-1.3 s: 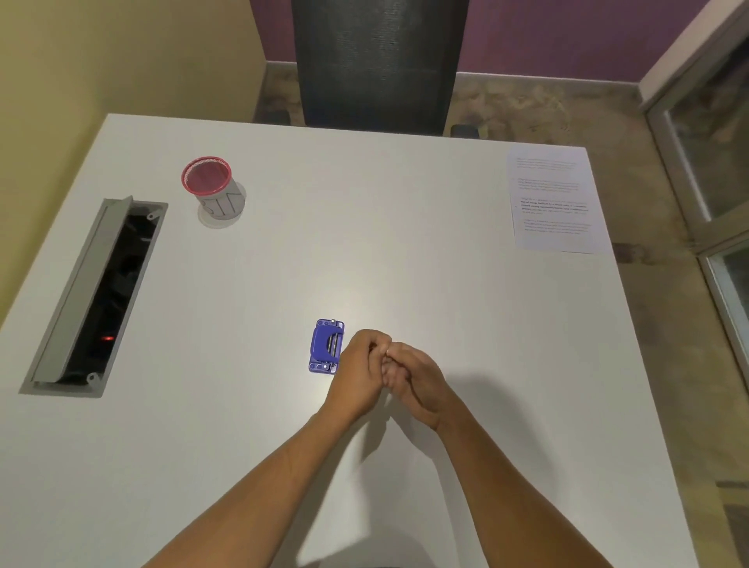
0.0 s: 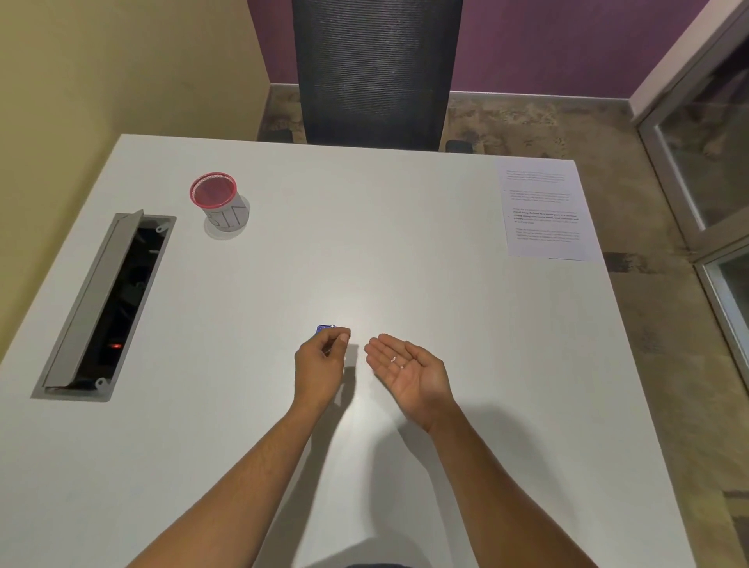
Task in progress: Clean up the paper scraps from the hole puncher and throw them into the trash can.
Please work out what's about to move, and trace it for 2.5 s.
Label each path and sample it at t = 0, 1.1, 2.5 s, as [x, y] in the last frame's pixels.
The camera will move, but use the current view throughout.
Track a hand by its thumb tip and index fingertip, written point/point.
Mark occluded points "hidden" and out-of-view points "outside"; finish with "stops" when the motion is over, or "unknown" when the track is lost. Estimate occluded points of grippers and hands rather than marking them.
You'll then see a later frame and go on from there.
blue hole puncher: [329, 342] [309, 342] [198, 275]
small white paper scraps: [396, 362] [390, 364] [238, 196]
left hand: [342, 336]/[350, 336] [302, 346]/[304, 350] [201, 286]/[206, 283]
right hand: [399, 346]/[375, 341] [394, 347]/[371, 345] [240, 182]/[224, 181]

